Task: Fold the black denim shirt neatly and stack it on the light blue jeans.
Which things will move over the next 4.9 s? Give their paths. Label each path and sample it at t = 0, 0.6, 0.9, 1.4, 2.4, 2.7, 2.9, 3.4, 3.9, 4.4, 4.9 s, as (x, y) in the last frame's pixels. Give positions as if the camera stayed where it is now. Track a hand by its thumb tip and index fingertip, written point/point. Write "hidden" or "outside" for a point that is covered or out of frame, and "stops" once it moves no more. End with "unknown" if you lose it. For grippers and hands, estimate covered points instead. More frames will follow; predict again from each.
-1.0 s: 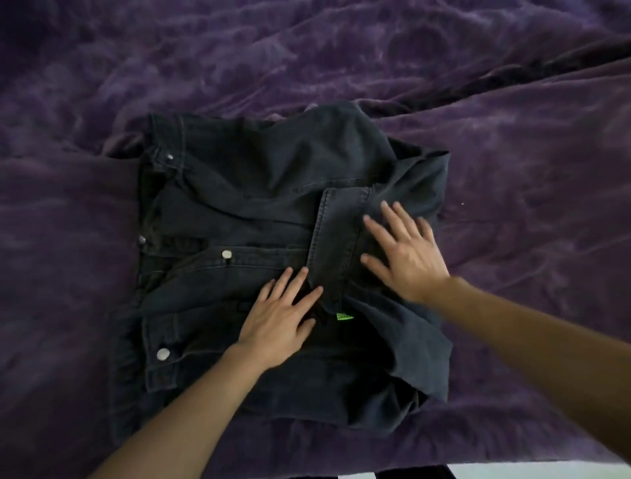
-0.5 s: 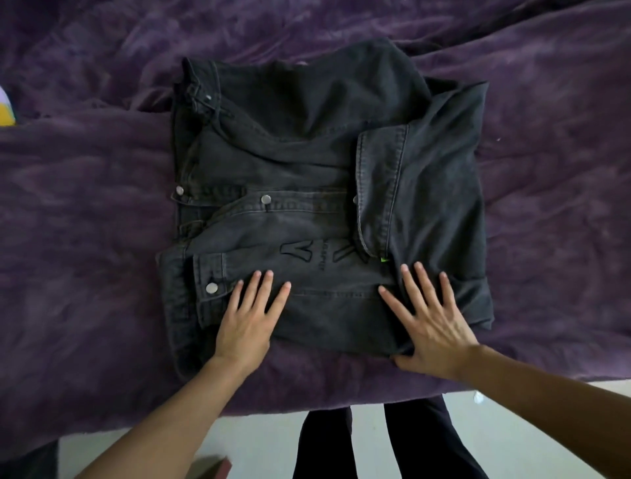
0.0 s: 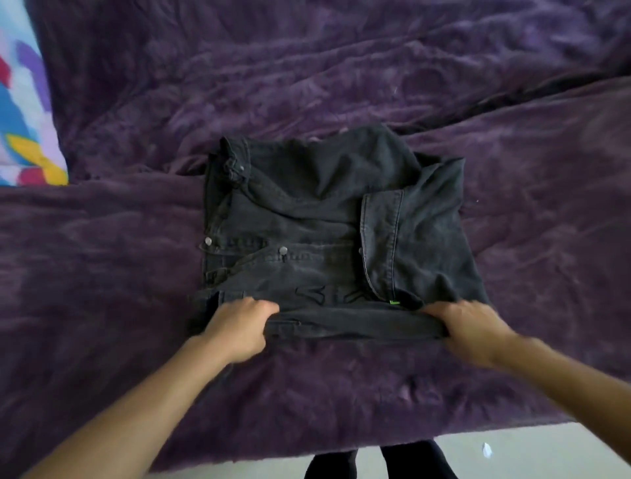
black denim shirt: (333, 242) (333, 186) (336, 189) (330, 176) (257, 192) (253, 179) (260, 183) (256, 168) (480, 354) outside outside
left hand: (254, 327)/(279, 308) (282, 188)/(277, 162) (282, 187)/(274, 166) (225, 166)/(216, 156) (237, 218)/(228, 188) (248, 265)/(243, 213) (239, 258)/(240, 200) (216, 223)/(224, 175) (428, 340)/(459, 288) outside unknown
right hand: (438, 334)/(413, 311) (395, 179)/(395, 150) (420, 163)/(434, 140) (414, 136)/(421, 126) (254, 185)/(266, 157) (274, 250)/(267, 193) (296, 255)/(275, 198) (302, 218)/(282, 173) (589, 412)/(554, 322) unknown

